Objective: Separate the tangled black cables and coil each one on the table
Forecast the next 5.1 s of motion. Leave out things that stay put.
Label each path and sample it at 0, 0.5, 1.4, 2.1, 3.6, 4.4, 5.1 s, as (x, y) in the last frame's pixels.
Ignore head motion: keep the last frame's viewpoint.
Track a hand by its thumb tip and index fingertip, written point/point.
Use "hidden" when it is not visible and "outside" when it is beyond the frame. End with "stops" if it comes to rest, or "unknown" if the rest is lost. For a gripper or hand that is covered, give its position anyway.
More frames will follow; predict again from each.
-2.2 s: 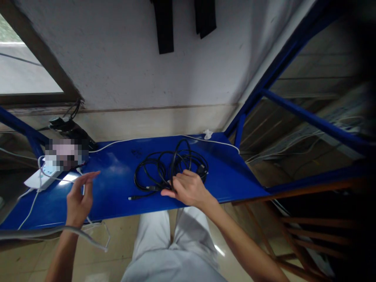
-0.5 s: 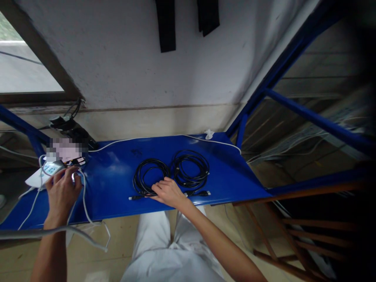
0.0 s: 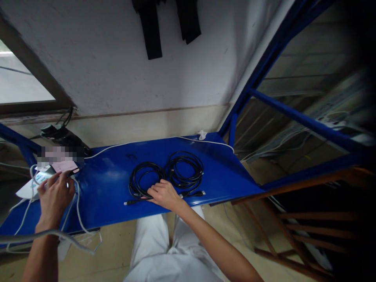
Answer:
black cable: (150, 179) (150, 178) (161, 178) (183, 169) (192, 160) stops
left hand: (72, 179)/(71, 172) (131, 195)/(132, 177) (141, 195)/(151, 187) (85, 179)/(80, 171) (76, 180)/(71, 174) (100, 167)/(90, 161) (91, 168)/(82, 161)
right hand: (144, 200)/(152, 194) (144, 194)/(151, 193) (150, 207)/(166, 193) (178, 180)/(180, 170) (185, 182)/(185, 173) (145, 156)/(144, 152) (151, 152)/(149, 154)

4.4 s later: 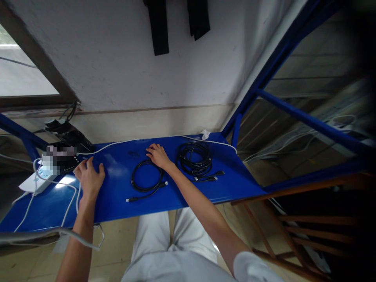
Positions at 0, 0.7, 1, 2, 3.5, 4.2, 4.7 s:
left hand: (102, 164)/(92, 157) (93, 164)/(84, 156) (103, 161)/(98, 155) (93, 161)/(85, 158) (86, 166)/(79, 160) (145, 155)/(149, 153) (146, 155)/(147, 153)
right hand: (148, 153)/(146, 150) (153, 150)/(151, 152) (154, 149)/(152, 151) (152, 151)/(151, 153) (151, 153)/(148, 154) (151, 152)/(148, 154) (146, 156)/(145, 156)

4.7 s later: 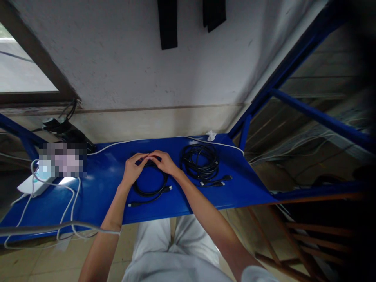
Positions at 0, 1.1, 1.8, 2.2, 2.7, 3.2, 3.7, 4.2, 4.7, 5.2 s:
left hand: (149, 158)/(149, 155) (149, 158)/(147, 153) (151, 162)/(151, 159) (150, 160)/(150, 159) (151, 162)/(153, 158) (150, 161)/(152, 159) (150, 159)/(152, 159) (80, 167)/(58, 163) (82, 170)/(59, 164) (83, 171)/(59, 164)

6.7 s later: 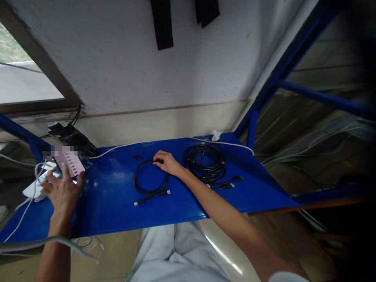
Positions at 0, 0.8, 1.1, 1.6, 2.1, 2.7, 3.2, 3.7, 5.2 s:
left hand: (83, 171)/(67, 164) (81, 163)/(69, 156) (80, 171)/(68, 165) (78, 173)/(66, 165) (104, 166)/(91, 157) (155, 158)/(158, 156) (150, 157)/(154, 155) (153, 159)/(154, 157) (153, 161)/(154, 160)

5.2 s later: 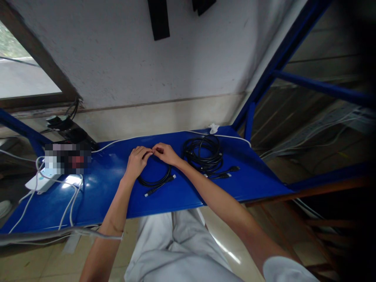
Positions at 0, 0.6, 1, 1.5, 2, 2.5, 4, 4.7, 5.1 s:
black cable: (155, 171) (155, 173) (155, 173) (154, 173) (154, 173) (154, 172) (151, 174) (123, 183) (120, 184)
left hand: (152, 153)/(153, 152) (150, 152)/(154, 153) (151, 152)/(154, 153) (152, 153)/(154, 153) (151, 153)/(154, 153) (151, 152)/(151, 154) (148, 155)/(147, 157) (125, 161)/(124, 163) (125, 168)/(124, 165)
right hand: (153, 151)/(152, 153) (155, 154)/(152, 154) (151, 156)/(152, 155) (150, 156)/(151, 152) (151, 156)/(152, 152) (152, 154)/(152, 153) (157, 196)/(150, 173) (127, 196)/(127, 198) (176, 177)/(173, 169)

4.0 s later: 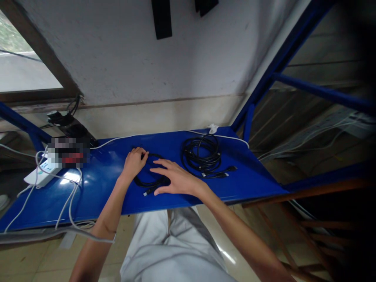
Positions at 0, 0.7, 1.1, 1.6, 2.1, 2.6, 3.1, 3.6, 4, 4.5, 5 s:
black cable: (150, 172) (122, 179) (120, 180) (113, 171) stops
black cable: (201, 154) (201, 154) (201, 154) (201, 154) (205, 151) (208, 145) (193, 123) (153, 156) (152, 157) (157, 152) (159, 152)
left hand: (147, 152)/(146, 155) (125, 158)/(123, 161) (124, 165)/(124, 162) (155, 185)/(154, 171) (137, 180)/(140, 171) (152, 163)/(154, 156) (158, 149)/(162, 146) (159, 154)/(161, 155) (160, 158)/(163, 159) (163, 165)/(164, 160) (154, 160)/(154, 159)
right hand: (155, 193)/(149, 170) (126, 193)/(125, 194) (175, 175)/(172, 166) (200, 167)/(199, 159) (202, 163)/(200, 154) (204, 150)/(205, 150) (190, 139)/(188, 136) (155, 164)/(154, 160) (153, 175)/(155, 166) (158, 163)/(158, 157) (155, 166)/(159, 161)

